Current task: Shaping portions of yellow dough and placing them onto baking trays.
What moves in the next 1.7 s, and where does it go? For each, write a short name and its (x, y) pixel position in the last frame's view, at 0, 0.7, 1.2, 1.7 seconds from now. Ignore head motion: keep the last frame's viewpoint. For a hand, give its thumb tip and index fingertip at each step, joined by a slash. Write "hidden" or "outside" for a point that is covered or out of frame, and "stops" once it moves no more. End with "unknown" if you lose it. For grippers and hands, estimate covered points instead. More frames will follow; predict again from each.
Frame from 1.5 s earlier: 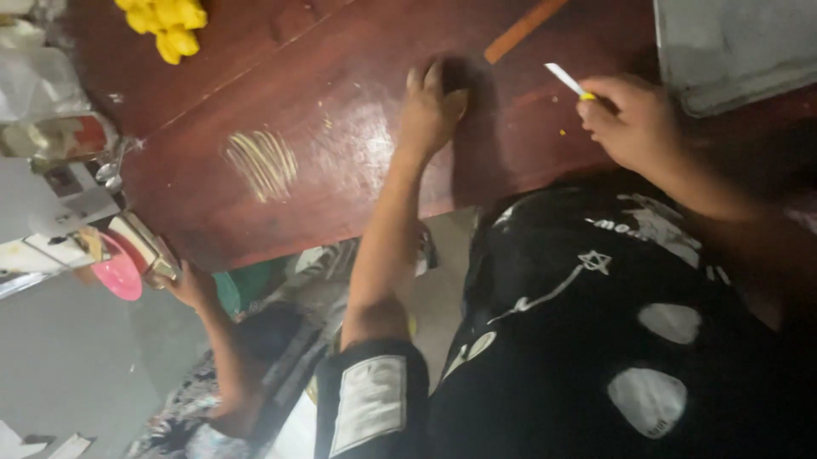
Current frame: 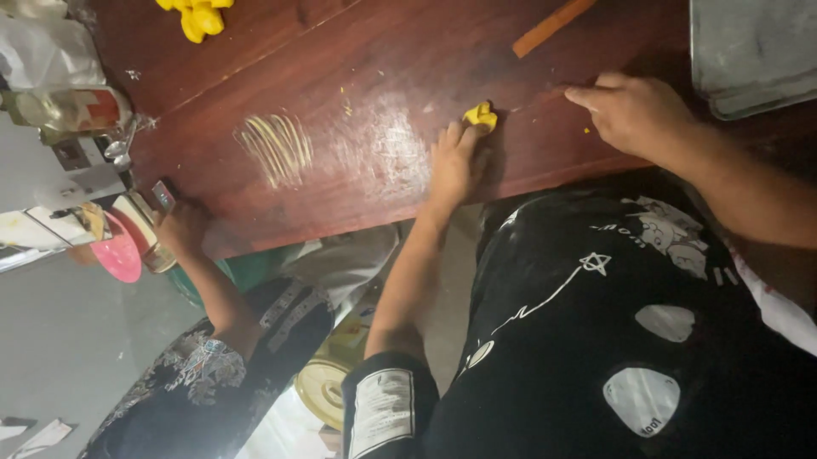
small knife with yellow handle: (566, 89) (568, 103) (535, 97) (525, 92)
yellow dough piece: (480, 117) (502, 95) (504, 85) (508, 81)
left hand: (479, 142)/(479, 126) (505, 93)/(517, 66) (496, 97)/(490, 94) (498, 92)/(493, 90)
right hand: (594, 109)/(569, 92) (587, 127)/(570, 106) (546, 127)/(539, 100) (531, 114)/(524, 88)

